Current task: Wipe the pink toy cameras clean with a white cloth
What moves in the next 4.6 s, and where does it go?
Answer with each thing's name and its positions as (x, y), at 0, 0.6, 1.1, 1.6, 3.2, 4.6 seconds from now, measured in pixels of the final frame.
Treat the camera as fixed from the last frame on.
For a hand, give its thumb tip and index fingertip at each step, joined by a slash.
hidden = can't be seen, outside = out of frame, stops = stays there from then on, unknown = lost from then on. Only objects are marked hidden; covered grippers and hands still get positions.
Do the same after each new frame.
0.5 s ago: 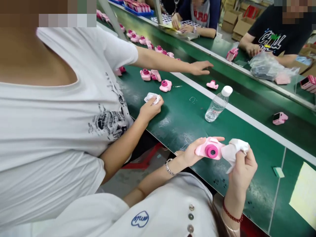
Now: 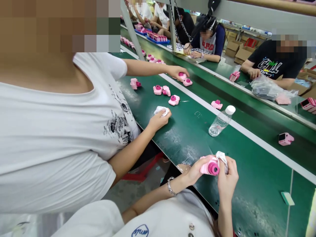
white cloth: (222, 160) (245, 178) (230, 178) (215, 159) hidden (227, 180)
pink toy camera: (210, 167) (215, 168) (215, 162) (219, 158) (214, 165) (221, 172)
left hand: (213, 157)/(219, 161) (212, 155)/(226, 160) (214, 149)/(225, 154) (210, 142)/(223, 152) (211, 149)/(222, 160) (224, 179)/(235, 145)
right hand: (221, 160)/(219, 158) (246, 175)/(245, 170) (232, 176)/(229, 175) (215, 163)/(209, 157) unknown

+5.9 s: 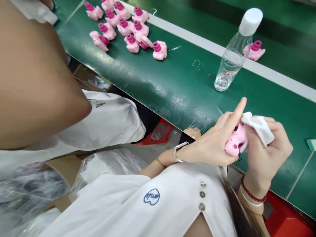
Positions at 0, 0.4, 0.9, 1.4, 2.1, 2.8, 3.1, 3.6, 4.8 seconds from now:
white cloth: (258, 128) (277, 137) (262, 155) (224, 126) (265, 138) (247, 126) (247, 123) (271, 159) (259, 147)
pink toy camera: (236, 140) (229, 133) (229, 128) (229, 117) (246, 121) (229, 125) (228, 124) (231, 127) (235, 127)
left hand: (238, 154)/(250, 98) (235, 157)/(246, 99) (222, 138)/(241, 116) (236, 106)/(236, 115) (261, 134)/(249, 104) (235, 140)/(246, 110) (235, 137)/(245, 110) (232, 149)/(241, 107) (230, 150)/(243, 115)
right hand: (244, 127)/(247, 128) (292, 132)/(278, 127) (256, 149)/(254, 146) (226, 132)/(218, 125) (249, 138)/(249, 135) (245, 132)/(244, 117) (238, 131)/(250, 113) (283, 156)/(270, 134) (246, 137)/(246, 128)

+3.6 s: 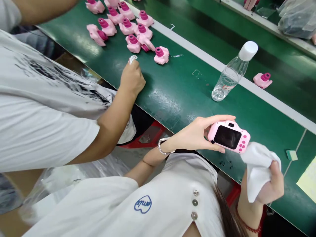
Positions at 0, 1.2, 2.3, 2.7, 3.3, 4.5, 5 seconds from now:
white cloth: (259, 167) (249, 156) hidden hidden (236, 133) (223, 140) (232, 133)
pink toy camera: (229, 137) (232, 138) hidden outside stops
pink toy camera: (161, 55) (161, 55) (161, 55) (181, 66) (221, 126) (215, 120) (221, 130)
left hand: (227, 157)/(236, 119) (225, 159)/(237, 126) (178, 72)/(169, 58) (186, 69)/(179, 60) (219, 119)/(226, 102) (214, 111)/(235, 115) (230, 120)/(239, 118)
right hand: (268, 164)/(259, 144) (239, 147)/(238, 137) unknown

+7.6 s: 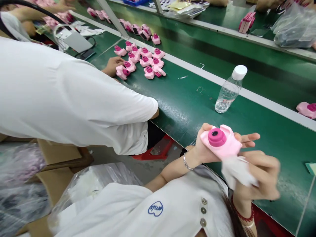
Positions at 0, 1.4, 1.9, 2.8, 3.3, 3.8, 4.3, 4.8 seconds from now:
white cloth: (237, 171) (216, 146) (232, 142) (243, 140) (242, 149) (225, 148) (274, 161) (250, 167)
pink toy camera: (221, 142) (223, 130) (217, 133) (229, 145) (227, 148) (234, 140) (231, 147) (232, 146)
left hand: (215, 122)/(229, 137) (222, 116)/(229, 124) (218, 116)/(229, 119) (238, 162)/(237, 133) (237, 169)/(235, 137) (235, 156)/(234, 130) (231, 179)/(235, 133) (237, 174)/(239, 133)
right hand: (244, 157)/(238, 155) (221, 154)/(212, 146) (231, 146)/(229, 137) (244, 142)/(242, 132) (248, 150)/(234, 143) (233, 163)/(219, 150) (279, 153)/(276, 148) (247, 150)/(239, 141)

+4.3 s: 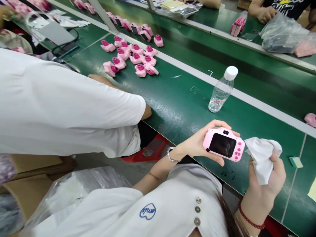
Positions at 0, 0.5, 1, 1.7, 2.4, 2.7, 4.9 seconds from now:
white cloth: (263, 157) (241, 163) (239, 160) (233, 135) (238, 140) (245, 136) hidden
pink toy camera: (224, 144) (224, 143) (221, 140) (220, 145) (221, 150) (224, 152) hidden
pink toy camera: (151, 69) (151, 69) (151, 69) (151, 69) (151, 69) (151, 69) (132, 55)
pink toy camera: (141, 70) (141, 70) (141, 70) (141, 70) (141, 70) (141, 70) (127, 54)
left hand: (224, 175)/(227, 131) (229, 170)/(231, 131) (223, 163)/(230, 128) (226, 167)/(229, 132) (227, 175)/(232, 137) (226, 181)/(236, 138) (147, 53)/(138, 50)
right hand: (267, 150)/(265, 145) (239, 147)/(231, 139) (238, 140)/(230, 137) (227, 134)/(228, 134) (224, 140)/(234, 145) (234, 132)/(240, 135) unknown

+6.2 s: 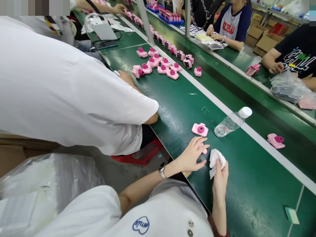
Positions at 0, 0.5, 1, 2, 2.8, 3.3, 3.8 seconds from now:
white cloth: (216, 162) (215, 162) (218, 165) (232, 179) (220, 167) (243, 174) (258, 177)
pink toy camera: (203, 149) (202, 161) (200, 163) (228, 178) (233, 170) (227, 173) (228, 181)
left hand: (205, 158)/(209, 147) (208, 173)/(211, 149) (204, 137)/(221, 148) (219, 152)/(232, 153) (216, 136)/(233, 153) (215, 136)/(230, 150) (216, 145)/(233, 160)

